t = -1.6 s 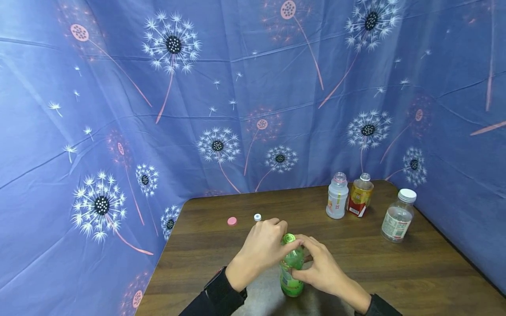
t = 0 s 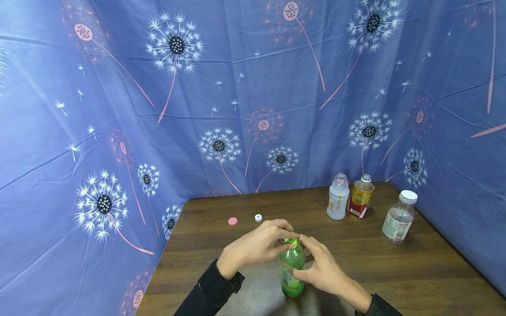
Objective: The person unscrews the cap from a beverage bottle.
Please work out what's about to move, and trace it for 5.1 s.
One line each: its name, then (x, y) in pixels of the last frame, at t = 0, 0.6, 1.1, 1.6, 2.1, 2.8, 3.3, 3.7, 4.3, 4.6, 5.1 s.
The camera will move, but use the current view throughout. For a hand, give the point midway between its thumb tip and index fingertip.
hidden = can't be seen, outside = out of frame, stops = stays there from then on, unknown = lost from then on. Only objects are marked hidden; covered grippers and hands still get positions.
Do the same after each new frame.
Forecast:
green tea bottle: (293, 269) (294, 270) (311, 257) (363, 235) (415, 240) (427, 238) (426, 238) (431, 237) stops
lime green bottle cap: (292, 241) (292, 240) (313, 229) (377, 208) (432, 212) (444, 210) stops
left hand: (299, 246) (293, 246) (268, 257) (253, 262) (245, 267) (239, 274) (240, 273) (247, 265) (254, 273) (254, 277) (256, 282)
right hand: (291, 259) (292, 258) (312, 244) (373, 225) (431, 226) (444, 222) (446, 222) (446, 216) (390, 202) (366, 192) (349, 185)

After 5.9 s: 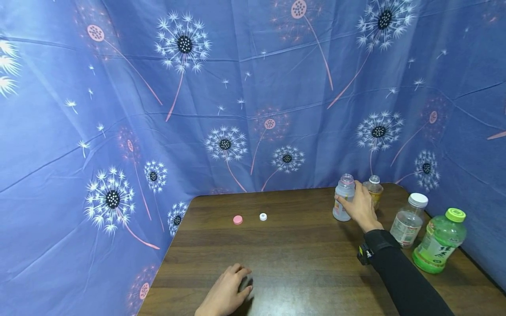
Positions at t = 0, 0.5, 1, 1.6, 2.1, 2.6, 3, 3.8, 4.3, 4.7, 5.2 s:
whitish translucent drink bottle: (344, 198) (345, 200) (343, 204) (336, 215) (327, 233) (318, 254) (308, 268) (302, 277) stops
pink bottle cap: (237, 219) (237, 219) (237, 219) (237, 219) (237, 219) hidden hidden hidden hidden hidden (243, 206)
left hand: (253, 285) (251, 280) (251, 264) (248, 244) (246, 235) (246, 224) (247, 219) (246, 227) (242, 226) (242, 221) (251, 215)
right hand: (350, 190) (352, 191) (350, 195) (344, 206) (332, 225) (323, 247) (312, 262) (305, 271) stops

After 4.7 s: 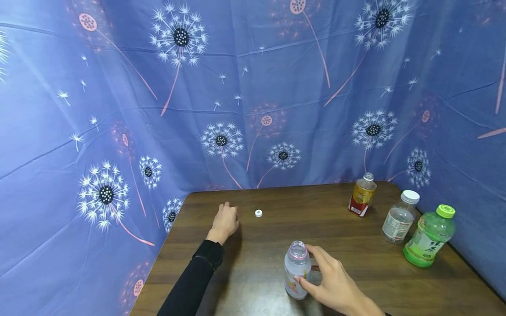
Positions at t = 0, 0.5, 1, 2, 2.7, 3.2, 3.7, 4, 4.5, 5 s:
pink bottle cap: hidden (239, 202) (256, 204) (297, 236) (301, 243) (300, 245) stops
left hand: (238, 218) (248, 212) (267, 211) (308, 250) (310, 255) (306, 259) (307, 260) (311, 258) (308, 256) (307, 254)

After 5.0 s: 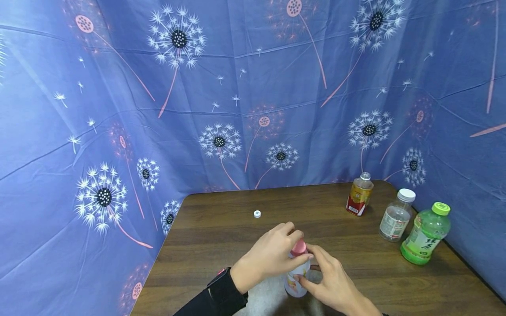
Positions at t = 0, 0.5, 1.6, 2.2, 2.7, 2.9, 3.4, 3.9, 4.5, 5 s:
whitish translucent drink bottle: (297, 273) (297, 272) (297, 272) (298, 271) (297, 274) (298, 275) (310, 263) (339, 244) (374, 233) (391, 232)
pink bottle cap: (299, 248) (298, 246) (298, 247) (298, 249) (297, 248) (296, 248) (309, 237) (341, 219) (378, 210) (398, 209)
left hand: (307, 253) (305, 253) (304, 259) (306, 259) (305, 255) (302, 252) (285, 254) (273, 254) (267, 253) (260, 254)
right hand: (299, 267) (297, 266) (295, 263) (296, 264) (294, 263) (295, 263) (310, 252) (345, 231) (383, 221) (401, 219)

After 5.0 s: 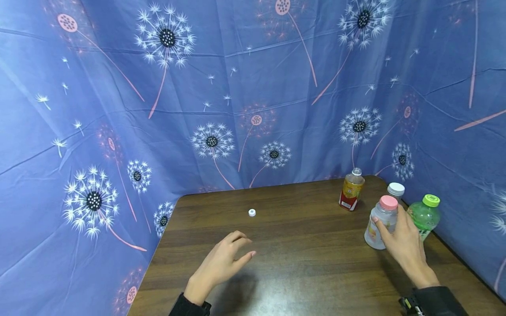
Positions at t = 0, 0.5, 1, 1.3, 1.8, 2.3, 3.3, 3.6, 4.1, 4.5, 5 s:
left hand: (255, 252) (253, 255) (256, 262) (256, 264) (254, 262) (248, 262) (246, 268) (245, 269) (240, 271) stops
right hand: (391, 213) (397, 211) (399, 210) (399, 206) (386, 191) (358, 178) (355, 175) (357, 176) (358, 178) stops

